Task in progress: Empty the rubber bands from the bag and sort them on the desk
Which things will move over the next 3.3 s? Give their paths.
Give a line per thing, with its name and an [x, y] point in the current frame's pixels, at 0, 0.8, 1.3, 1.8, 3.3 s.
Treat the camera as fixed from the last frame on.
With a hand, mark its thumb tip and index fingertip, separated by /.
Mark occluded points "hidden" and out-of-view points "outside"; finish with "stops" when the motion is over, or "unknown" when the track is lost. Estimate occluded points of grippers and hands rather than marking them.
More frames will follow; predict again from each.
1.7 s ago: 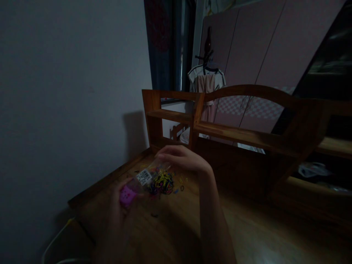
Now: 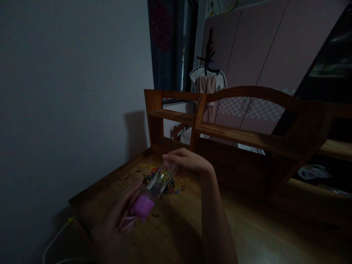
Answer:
clear plastic container with purple lid: [156, 186] [157, 176] [152, 175] [153, 172] [154, 177]
left hand: [135, 210]/[137, 186] [145, 186]/[147, 178] [142, 186]/[142, 180] [148, 186]/[139, 173] [140, 188]/[138, 179]
right hand: [163, 157]/[167, 169] [163, 157]/[169, 166] [162, 157]/[168, 164] [164, 153]/[167, 162] [160, 158]/[166, 166]

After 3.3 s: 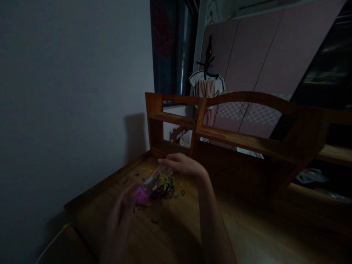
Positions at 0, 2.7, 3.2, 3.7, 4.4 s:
clear plastic container with purple lid: [153, 181] [118, 191] stops
pile of colorful rubber bands: [162, 188] [162, 188] [156, 184] [153, 186] [156, 184]
left hand: [139, 193]/[137, 183] [126, 175]/[126, 172] [146, 172]/[141, 176] unknown
right hand: [160, 162]/[166, 170] [173, 228]/[167, 218] [164, 193]/[161, 189] [155, 204]/[162, 175] [164, 169]/[162, 170]

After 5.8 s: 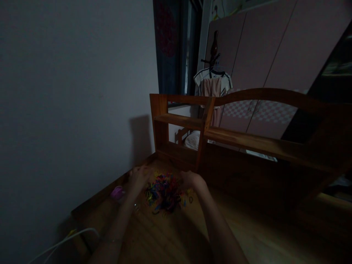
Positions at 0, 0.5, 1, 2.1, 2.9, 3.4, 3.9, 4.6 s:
right hand: [178, 194]/[178, 178] [157, 205]/[161, 182] [172, 182]/[167, 177] [188, 173]/[187, 173] [192, 189]/[195, 190] [160, 190]/[165, 186] [158, 191]/[157, 186] [161, 199]/[157, 196]

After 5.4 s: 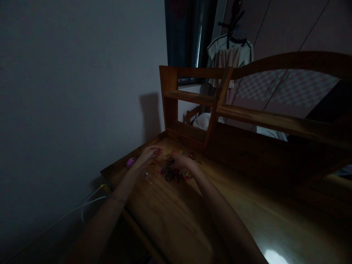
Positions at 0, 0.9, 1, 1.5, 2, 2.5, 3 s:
left hand: [161, 147]/[162, 150] [162, 149]/[164, 151] [162, 149]/[164, 151] [162, 149]/[164, 151] [162, 149]/[164, 151] [162, 150]/[164, 151] [169, 163]/[172, 155]
right hand: [172, 168]/[169, 162] [178, 162]/[178, 158] [177, 156]/[178, 157] [173, 168]/[164, 161] [177, 154]/[171, 155] [178, 177]/[169, 162] [176, 155]/[170, 152]

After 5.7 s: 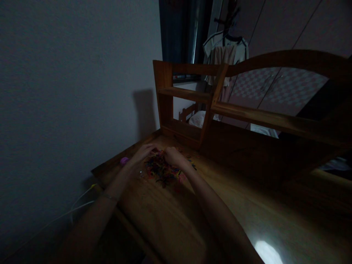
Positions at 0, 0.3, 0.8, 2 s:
left hand: [158, 145]/[159, 150] [154, 143]/[157, 149] [151, 143]/[154, 148] [157, 138]/[159, 143]
right hand: [164, 157]/[161, 158] [156, 160]/[156, 154] [161, 163]/[157, 160] [163, 176]/[161, 164]

